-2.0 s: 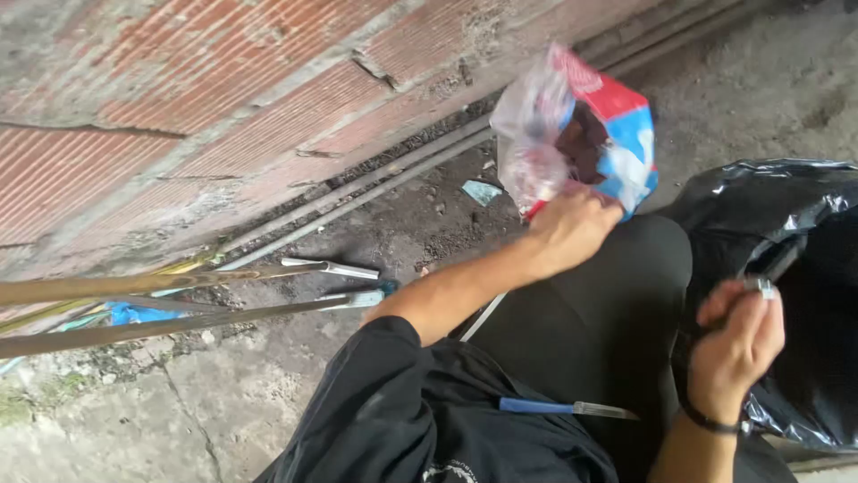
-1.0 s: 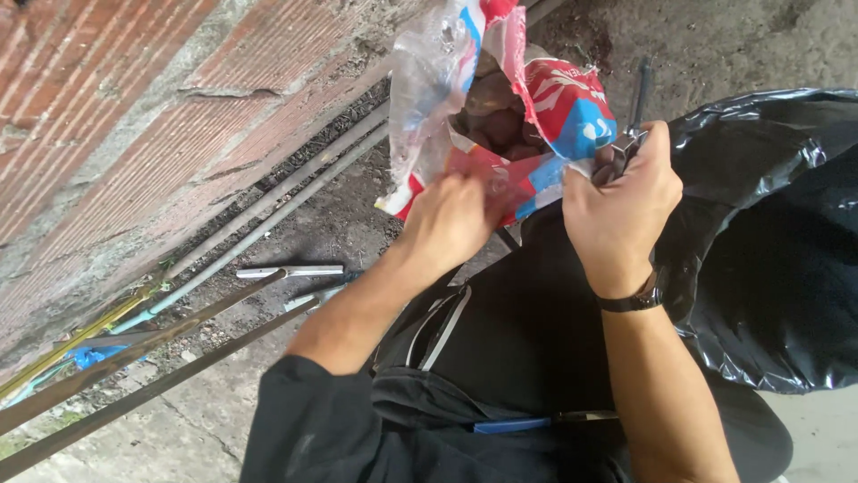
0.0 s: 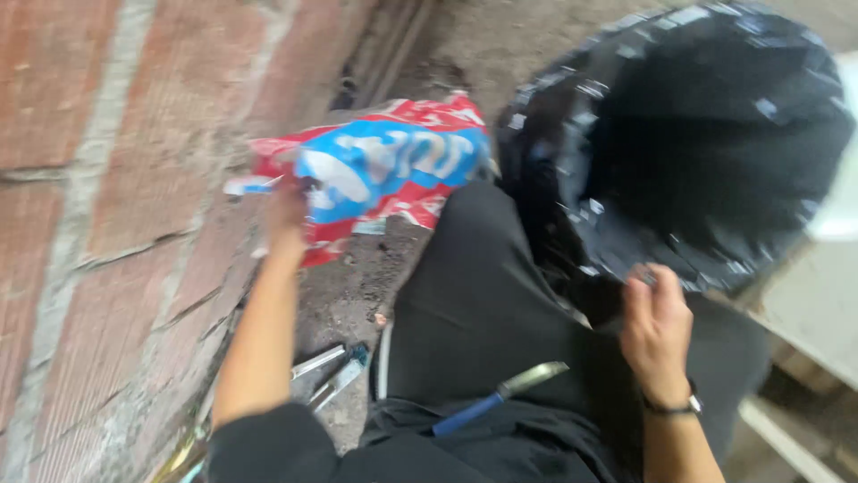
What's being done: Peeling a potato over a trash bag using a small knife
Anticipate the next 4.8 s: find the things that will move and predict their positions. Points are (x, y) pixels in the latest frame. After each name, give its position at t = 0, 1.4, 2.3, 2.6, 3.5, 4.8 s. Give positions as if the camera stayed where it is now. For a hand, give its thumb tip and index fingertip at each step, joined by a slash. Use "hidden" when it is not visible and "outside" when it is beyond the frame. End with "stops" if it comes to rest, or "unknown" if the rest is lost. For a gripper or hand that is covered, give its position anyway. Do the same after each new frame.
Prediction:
red, white and blue plastic sack: (369, 172) (427, 97) stops
potato: hidden (669, 112) (642, 150) (642, 122) (646, 137) (648, 148)
metal vegetable peeler: (646, 275) (686, 162) (683, 134) (697, 147) (707, 132) (715, 142)
left hand: (305, 193)/(315, 189) (680, 77)/(685, 94) (654, 110)/(644, 143) (645, 74)/(643, 111) (655, 95)/(652, 122) (652, 106)/(648, 131)
right hand: (633, 280)/(628, 277) (676, 174)/(693, 154) (688, 134)/(684, 154) (701, 149)/(694, 148) (716, 133)/(708, 151) (730, 145)/(707, 158)

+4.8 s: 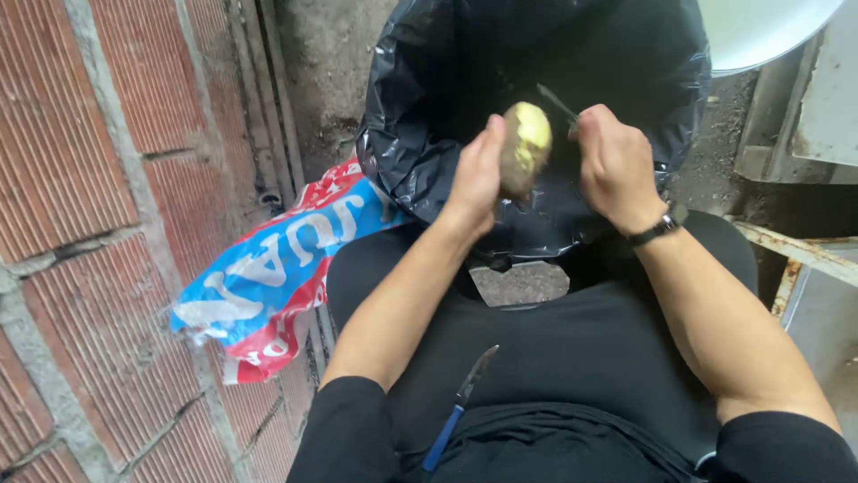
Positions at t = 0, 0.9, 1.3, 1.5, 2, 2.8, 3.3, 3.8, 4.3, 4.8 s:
potato: (523, 149) (517, 154) (527, 170) (501, 143) (524, 153) (491, 134) (516, 162) (527, 177) (503, 153) (500, 138)
metal vegetable peeler: (572, 118) (549, 172) (561, 124) (552, 160) (569, 101) (557, 139) (555, 134) (555, 133) (536, 176) (553, 162)
left hand: (494, 116)/(516, 129) (494, 117)/(516, 133) (504, 132)/(521, 142) (476, 111)/(496, 121) (496, 125)/(527, 132) (467, 105)/(492, 126) (488, 132)/(508, 150) (504, 144)/(522, 160) (481, 120)/(506, 149) (469, 113)/(501, 120)
right hand: (585, 118)/(579, 133) (552, 183)/(563, 175) (559, 120)/(585, 139) (552, 163)/(555, 158) (581, 103)/(596, 122) (563, 140)/(559, 134) (562, 134)/(576, 150) (566, 134)/(577, 149) (537, 182)/(553, 182) (562, 169)/(555, 164)

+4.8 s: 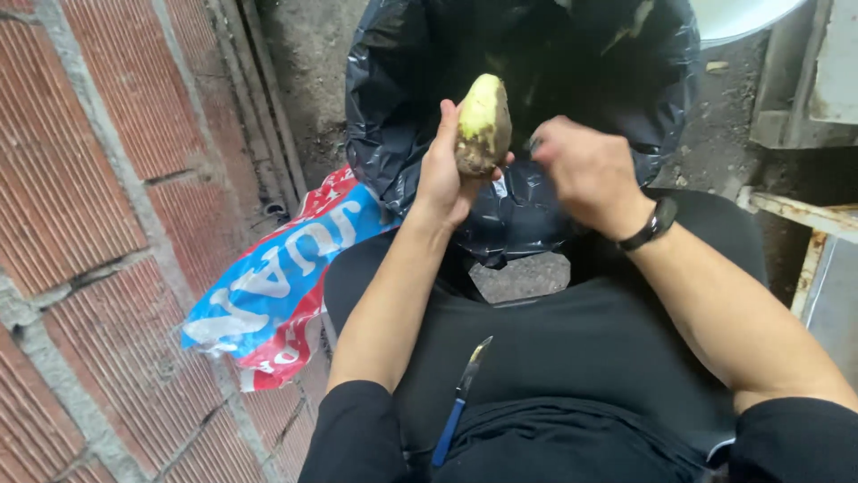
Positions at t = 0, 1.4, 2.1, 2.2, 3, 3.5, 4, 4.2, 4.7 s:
potato: (483, 125) (493, 138) (484, 135) (487, 140) (483, 135) (494, 143) (497, 135) (497, 137) (515, 142)
metal vegetable peeler: (535, 144) (520, 167) (512, 168) (522, 158) (521, 160) (523, 135) (525, 165) (526, 147) (551, 104)
left hand: (446, 102)/(484, 106) (459, 111)/(495, 132) (451, 109)/(478, 118) (458, 115)/(488, 132) (452, 105)/(480, 128) (467, 118)/(499, 129) (462, 114)/(503, 125) (464, 114)/(502, 128) (485, 116)/(521, 127)
right hand: (545, 150)/(537, 145) (521, 176)/(538, 169) (513, 174)/(529, 170) (525, 161)/(543, 157) (520, 167)/(540, 164) (528, 130)/(547, 140) (524, 164)/(545, 166) (523, 143)/(549, 152) (552, 107)/(567, 114)

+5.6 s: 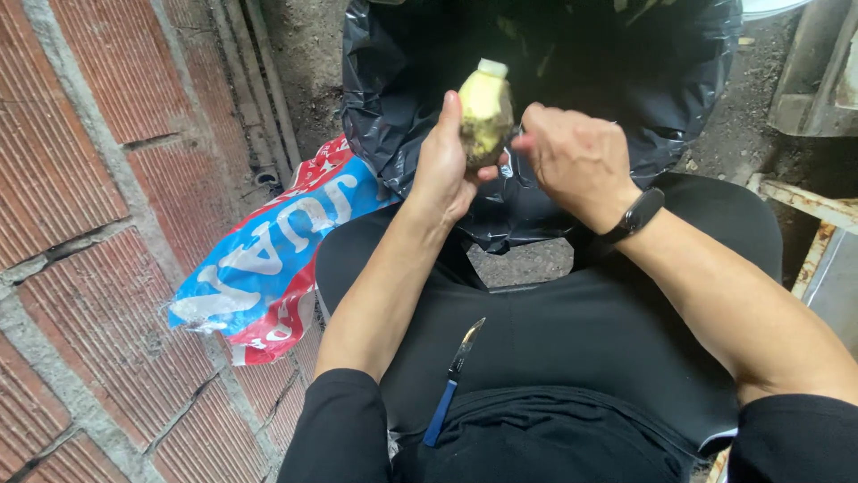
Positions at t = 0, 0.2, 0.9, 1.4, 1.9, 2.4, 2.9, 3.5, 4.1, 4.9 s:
potato: (484, 119) (487, 122) (485, 118) (510, 142) (489, 120) (471, 113) (479, 114) (483, 116) (478, 115) (513, 145)
metal vegetable peeler: (516, 131) (518, 121) (525, 130) (541, 95) (558, 76) (497, 151) (521, 136) (530, 143) (527, 130) (553, 84)
left hand: (447, 88)/(479, 109) (451, 94)/(482, 113) (442, 92)/(495, 103) (486, 115)/(516, 134) (447, 100)/(503, 115) (440, 81)/(466, 105) (448, 92)/(483, 101) (454, 88)/(487, 114) (450, 89)/(491, 102) (484, 110)/(539, 131)
right hand: (511, 140)/(541, 137) (516, 129)/(545, 129) (519, 138)/(533, 133) (547, 95)/(567, 106) (565, 82)/(576, 84) (501, 158)/(523, 151) (519, 139)/(537, 138) (531, 145)/(539, 147) (529, 134)/(534, 134) (560, 84)/(582, 98)

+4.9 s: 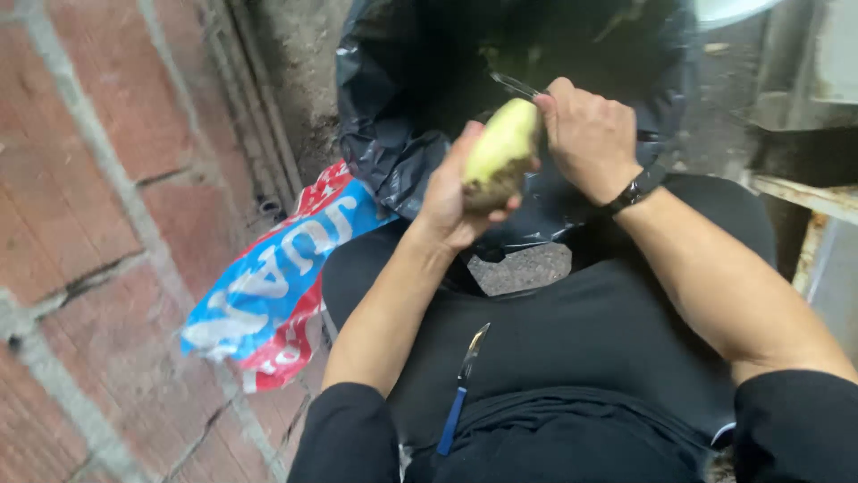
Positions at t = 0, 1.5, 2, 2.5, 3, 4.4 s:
potato: (500, 154) (464, 135) (468, 130) (491, 138) (472, 122) (491, 130)
metal vegetable peeler: (535, 95) (493, 151) (502, 141) (517, 104) (517, 138) (524, 135)
left hand: (470, 122)/(524, 139) (438, 103)/(480, 121) (439, 103)/(486, 113) (464, 106)/(506, 126) (443, 95)/(490, 107) (461, 105)/(499, 115)
right hand: (541, 95)/(564, 107) (491, 153)/(512, 155) (510, 139)/(517, 145) (519, 108)/(540, 115) (521, 136)/(527, 143) (521, 137)/(541, 143)

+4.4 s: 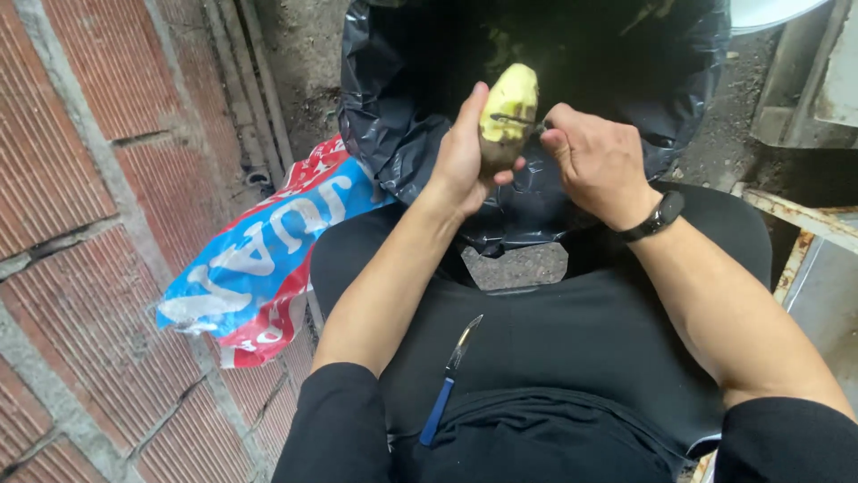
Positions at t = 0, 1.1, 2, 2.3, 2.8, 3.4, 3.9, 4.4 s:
potato: (507, 118) (496, 126) (503, 121) (502, 124) (490, 110) (504, 123) (480, 113) (495, 130)
metal vegetable peeler: (542, 126) (545, 112) (563, 87) (533, 130) (540, 131) (548, 85) (528, 139) (531, 95)
left hand: (479, 89)/(516, 103) (470, 95)/(515, 105) (477, 95)/(513, 103) (476, 96)/(507, 98) (457, 81)/(506, 89) (476, 85)/(519, 109) (446, 77)/(496, 87) (471, 92)/(503, 109)
right hand: (539, 128)/(558, 136) (538, 113)/(565, 121) (566, 87)/(580, 101) (529, 130)/(563, 139) (538, 134)/(556, 137) (543, 91)/(566, 103) (524, 154)/(545, 145) (533, 100)/(558, 114)

